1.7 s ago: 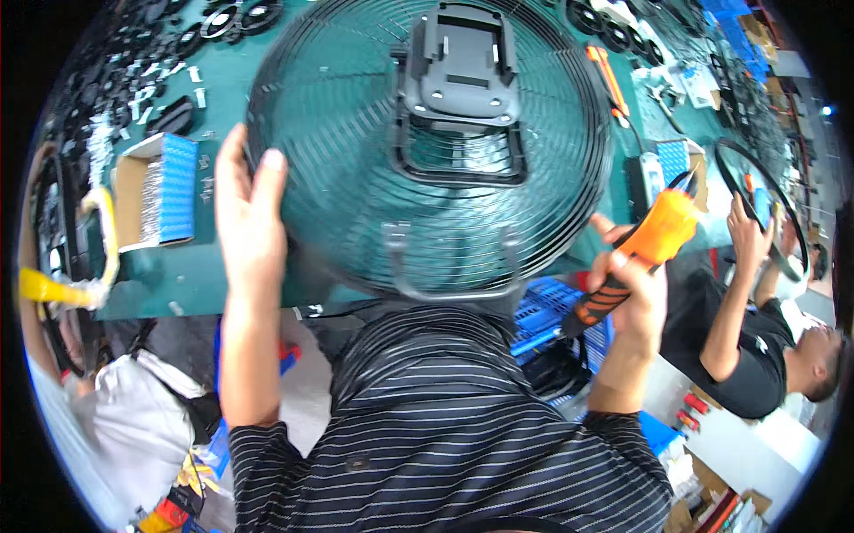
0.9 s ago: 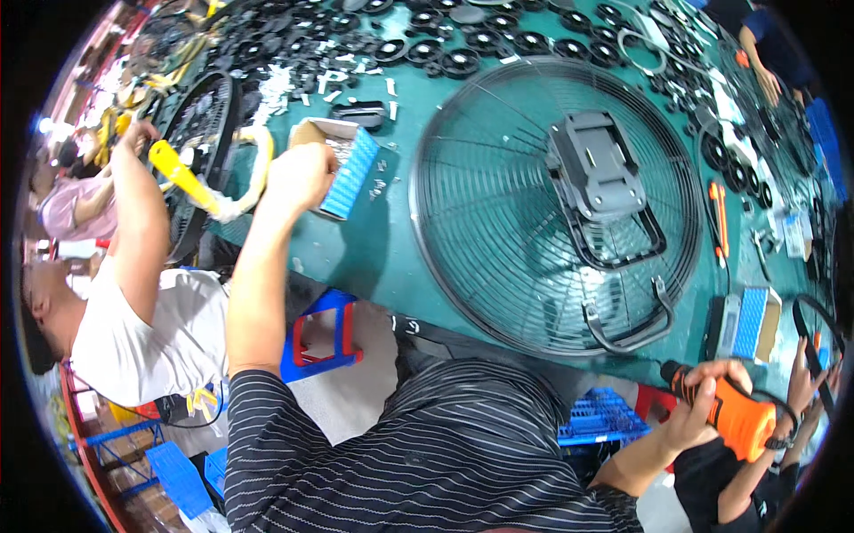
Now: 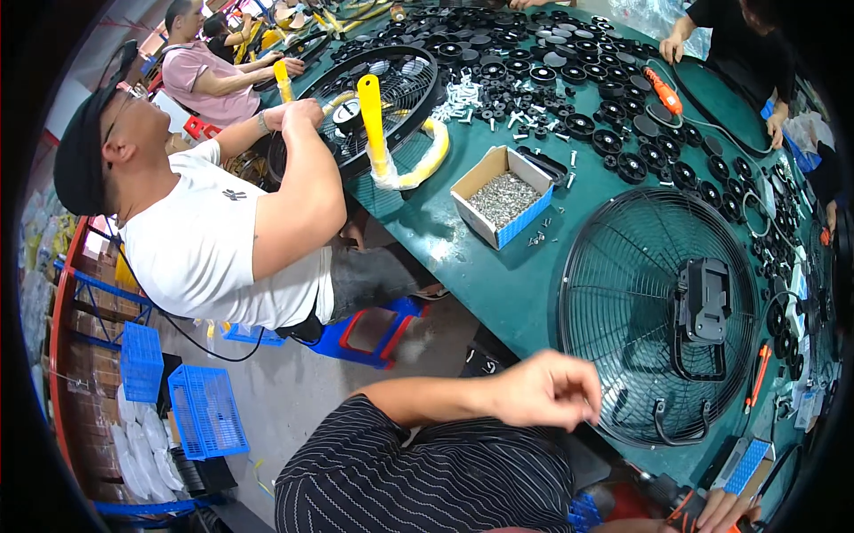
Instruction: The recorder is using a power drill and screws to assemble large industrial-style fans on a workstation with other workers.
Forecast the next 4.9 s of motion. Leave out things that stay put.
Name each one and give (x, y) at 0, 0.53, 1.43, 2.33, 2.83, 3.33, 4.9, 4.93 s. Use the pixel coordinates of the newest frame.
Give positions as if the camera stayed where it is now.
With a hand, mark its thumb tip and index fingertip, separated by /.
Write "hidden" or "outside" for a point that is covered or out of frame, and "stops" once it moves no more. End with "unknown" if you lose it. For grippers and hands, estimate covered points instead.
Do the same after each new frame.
black wire fan grille with motor mount: (660, 317) (660, 317) (660, 317) (639, 323) (639, 324) (636, 326) (684, 341) (683, 342)
orange and black power drill: (694, 513) (687, 493) (664, 500) (620, 447) (616, 420) (623, 420) (680, 489) (682, 486)
small silver screw: hidden (607, 444) (574, 440) (586, 381) (582, 374) (580, 376) hidden hidden
left hand: (586, 408)/(593, 404) (593, 439)/(598, 435) (562, 439)/(574, 434) (565, 409)/(559, 394) (566, 409)/(560, 392) (566, 409)/(561, 392) (660, 439)/(671, 427) (661, 436)/(670, 427)

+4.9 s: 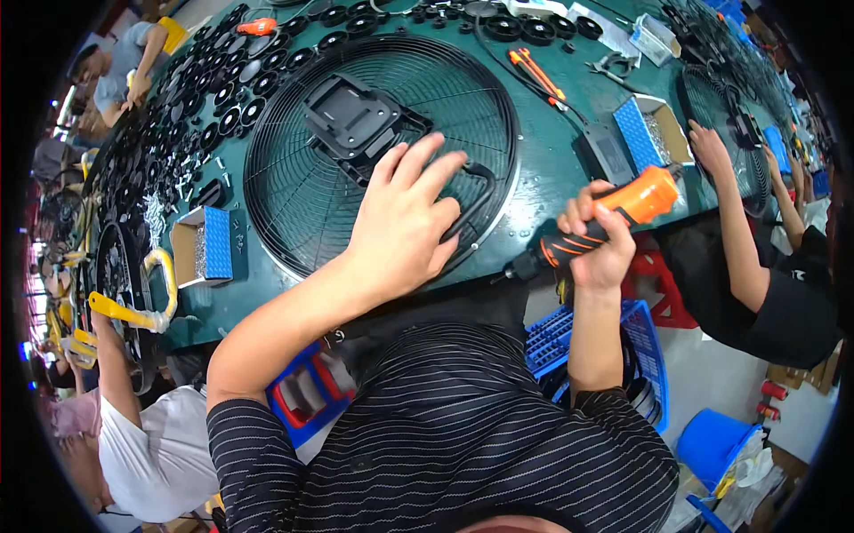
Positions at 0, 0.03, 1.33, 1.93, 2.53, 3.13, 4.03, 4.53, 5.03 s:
black wire fan grille with motor mount: (380, 157) (382, 158) (105, 83) (148, 129) hidden hidden (133, 163) stops
orange and black power drill: (594, 227) (592, 222) (580, 218) (602, 184) (559, 147) stops
right hand: (607, 211)/(599, 184) (600, 209)/(592, 184) (592, 206)/(574, 185) (592, 169)/(581, 169) (531, 157)/(554, 138) (595, 401)/(589, 409) (672, 301)/(679, 300) (652, 135)/(641, 133) (658, 128)/(654, 112)

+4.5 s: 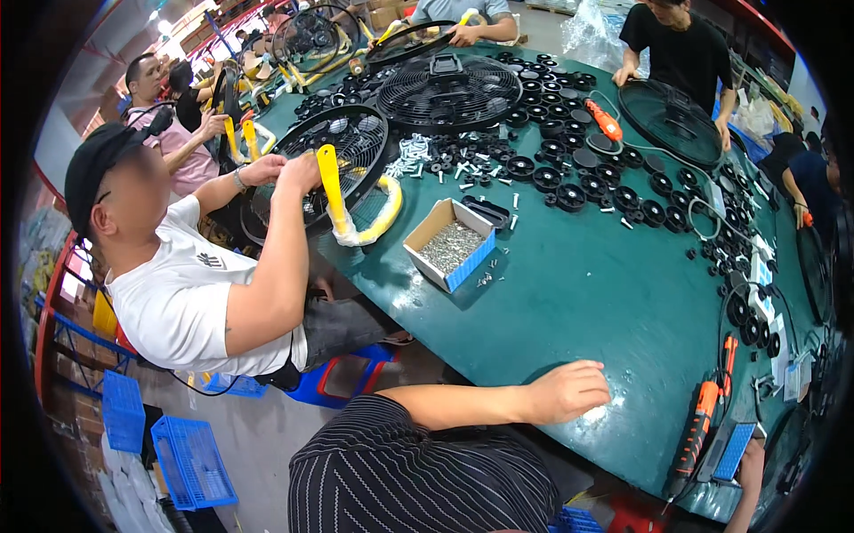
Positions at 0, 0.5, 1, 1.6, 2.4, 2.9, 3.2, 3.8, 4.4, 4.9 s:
black fan rim ring: hidden hidden (611, 355) (598, 344) (610, 348) (594, 334) (581, 327) (605, 316) (747, 278) (621, 343)
left hand: (595, 407)/(605, 400) (587, 410)/(590, 393) (480, 341)/(478, 311) (481, 315)/(501, 299) (485, 330)/(517, 301) (506, 399)/(495, 392) (480, 363)/(475, 331) (515, 410)/(496, 330) (510, 384)/(491, 293) (546, 392)/(528, 310)
right hand: (741, 451)/(736, 444) (747, 448)/(754, 435) (695, 430)/(685, 451) (684, 453)/(689, 438) (669, 430)/(691, 415) (526, 419)/(542, 377) (523, 404)/(516, 366) (551, 482)/(544, 469) (726, 482)/(758, 457) (716, 457)/(703, 439)

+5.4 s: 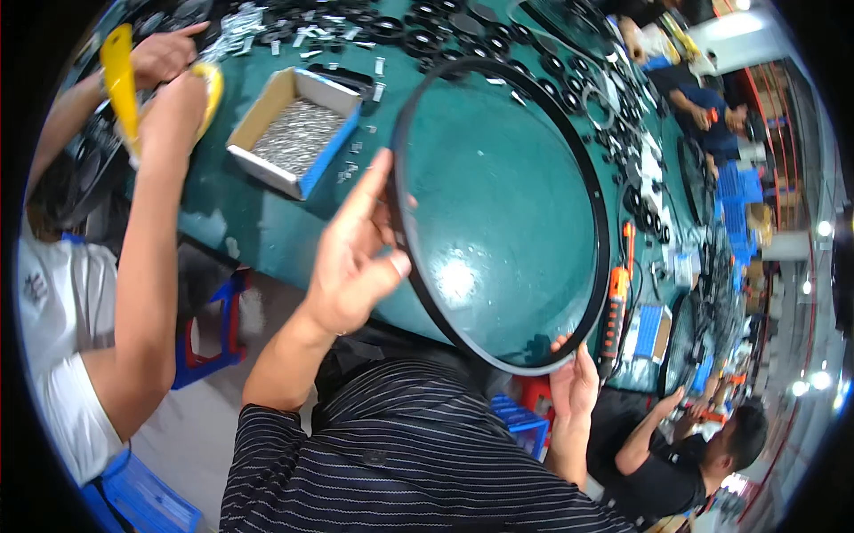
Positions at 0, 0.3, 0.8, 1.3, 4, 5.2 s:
left hand: (405, 262)/(386, 161) (383, 176)/(387, 128) (390, 240)/(371, 177) (378, 232)/(363, 183) (603, 278)/(618, 251) (693, 270)/(709, 211)
right hand: (585, 346)/(571, 333) (556, 352)/(547, 349) (577, 326)/(595, 311) (560, 329)/(578, 313) (727, 249)/(727, 259) (732, 294)/(729, 276)

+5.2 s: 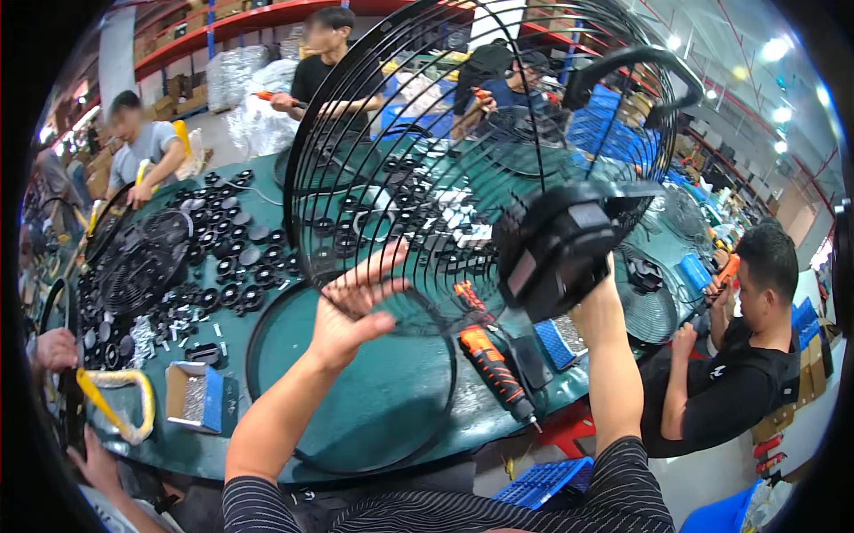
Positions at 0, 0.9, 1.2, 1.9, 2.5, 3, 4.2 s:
black wire fan grille with motor mount: (480, 167) (308, 391) (340, 374) (302, 368) (329, 365) (352, 368) (337, 385)
left hand: (390, 323)/(393, 255) (252, 447)/(256, 392) (250, 435)/(230, 414) (272, 431)/(258, 409) (256, 422)/(243, 398) (243, 385)/(237, 365) (192, 369)/(196, 351)
right hand: (590, 226)/(568, 220) (392, 402)/(340, 325) (378, 373)/(340, 312) (372, 372)/(326, 322) (459, 339)/(469, 317) (431, 387)/(461, 354) (435, 461)/(455, 388)

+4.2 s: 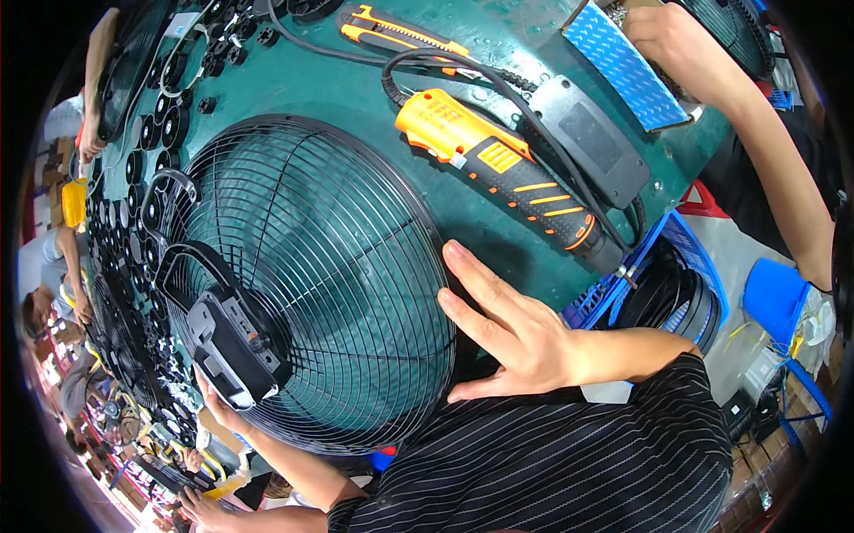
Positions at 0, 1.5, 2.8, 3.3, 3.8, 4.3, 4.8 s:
orange and black power drill: (507, 173) (658, 182) (609, 174) (713, 301) outside outside (606, 473)
small silver screw: hidden hidden hidden hidden (326, 441) (352, 430) (359, 324)
left hand: (209, 391)/(198, 366) (253, 389)/(253, 389) (238, 406)/(239, 402) (209, 430)/(209, 424) (322, 445)/(317, 432) (353, 437)/(352, 423) (376, 235)/(407, 211)
right hand: (466, 395)/(438, 291) (645, 206)/(651, 92) (542, 190)/(562, 87) (667, 321)/(748, 144) unknown

